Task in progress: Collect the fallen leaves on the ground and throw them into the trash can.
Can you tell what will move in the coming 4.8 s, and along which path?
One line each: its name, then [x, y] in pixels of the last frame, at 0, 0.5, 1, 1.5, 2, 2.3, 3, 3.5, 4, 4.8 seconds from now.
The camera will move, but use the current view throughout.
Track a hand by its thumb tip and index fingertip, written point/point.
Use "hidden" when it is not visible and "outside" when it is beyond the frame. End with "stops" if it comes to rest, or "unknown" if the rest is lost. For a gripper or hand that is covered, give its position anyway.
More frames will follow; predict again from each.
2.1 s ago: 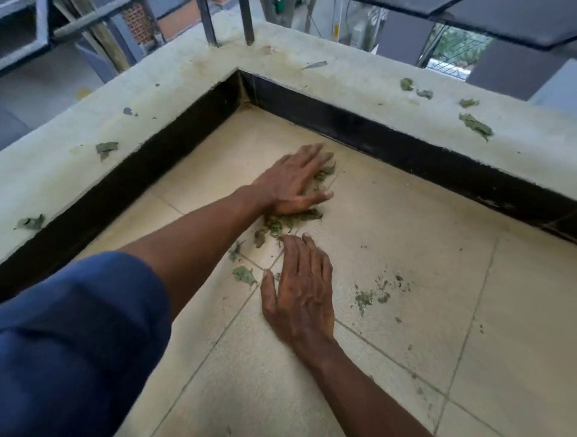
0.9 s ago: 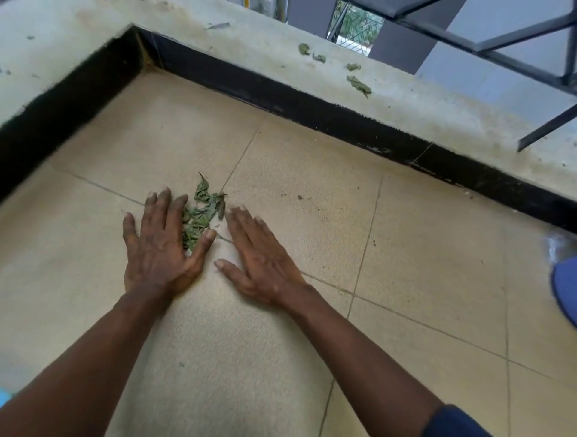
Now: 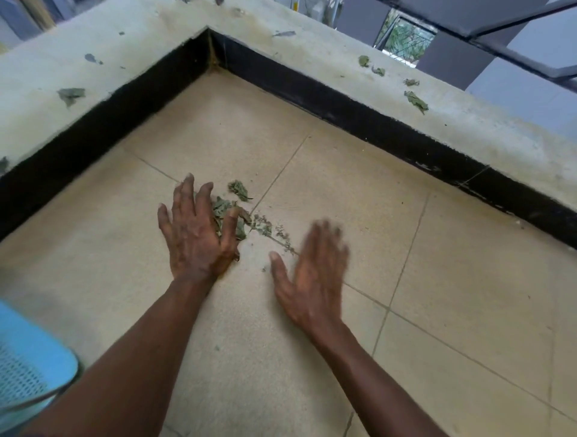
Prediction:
bunch of dried green leaves: [230, 214] [207, 205] [211, 243] [222, 245] [201, 267] [236, 261] [320, 248] [346, 277] [349, 278] [346, 283]
left hand: [232, 206]/[208, 185] [206, 195]/[178, 178] [162, 197]/[133, 187] [170, 191]/[143, 185] [142, 189]/[150, 185] [147, 191]/[164, 196] [260, 275]/[257, 212] [267, 297]/[201, 255] [296, 266]/[287, 207] [285, 258]/[248, 206]
right hand: [274, 256]/[318, 223] [210, 243]/[233, 191] [195, 248]/[177, 218] [209, 260]/[253, 204] [192, 267]/[183, 249] [216, 262]/[194, 254] [320, 232]/[317, 216] [345, 263]/[342, 245] stops

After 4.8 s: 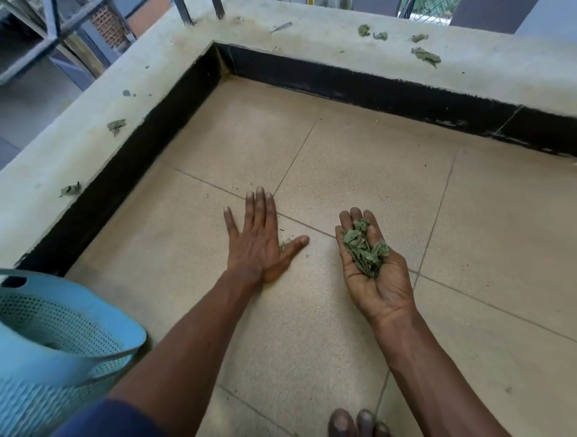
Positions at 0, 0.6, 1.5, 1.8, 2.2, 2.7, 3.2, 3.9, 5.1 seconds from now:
bunch of dried green leaves: [364, 250] [357, 248] [435, 251] outside hidden outside hidden hidden hidden
left hand: [306, 235]/[266, 193] [308, 236]/[271, 255] [279, 186]/[269, 215] outside/[527, 131] unknown
right hand: [362, 231]/[357, 214] [354, 230]/[349, 212] [447, 228]/[419, 205] outside unknown

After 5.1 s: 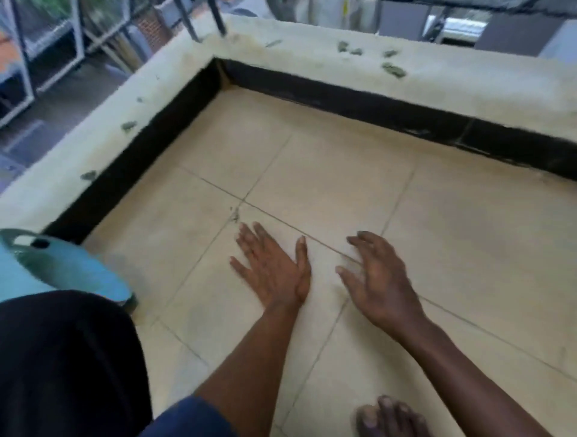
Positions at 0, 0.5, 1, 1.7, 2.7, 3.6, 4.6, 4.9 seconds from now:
left hand: [298, 238]/[253, 226] [267, 250]/[253, 209] [226, 254]/[200, 235] [223, 252]/[200, 238] [223, 251]/[200, 239] [276, 235]/[258, 234] [382, 178]/[376, 210] outside
right hand: [339, 269]/[348, 244] [282, 224]/[293, 200] [241, 271]/[251, 225] [245, 271]/[239, 232] [242, 246]/[248, 242] [349, 225]/[345, 236] outside outside

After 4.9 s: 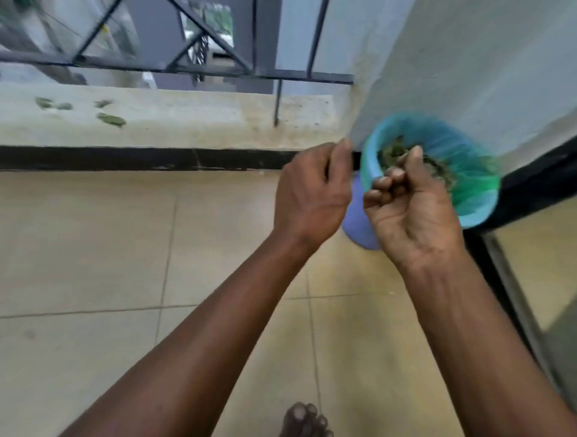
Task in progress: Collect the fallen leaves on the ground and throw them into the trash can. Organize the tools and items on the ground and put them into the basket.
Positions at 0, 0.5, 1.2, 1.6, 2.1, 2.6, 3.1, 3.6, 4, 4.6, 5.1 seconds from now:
left hand: [346, 141]/[332, 186] [449, 133]/[428, 131] unknown
right hand: [409, 151]/[401, 164] [476, 148]/[467, 150] unknown

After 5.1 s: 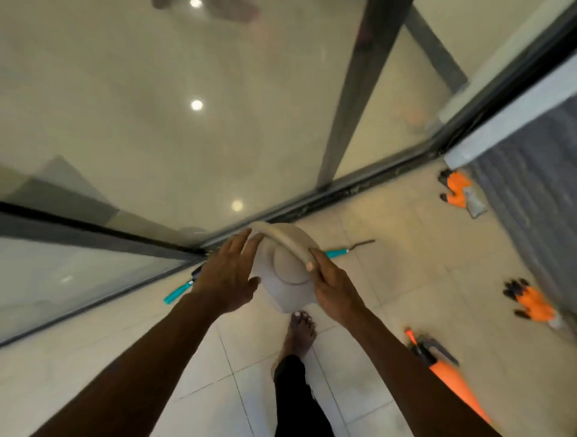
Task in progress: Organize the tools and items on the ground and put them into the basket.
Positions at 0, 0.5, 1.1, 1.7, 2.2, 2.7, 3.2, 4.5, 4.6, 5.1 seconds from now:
grey watering can: [285, 263] outside hidden hidden outside outside outside outside outside outside

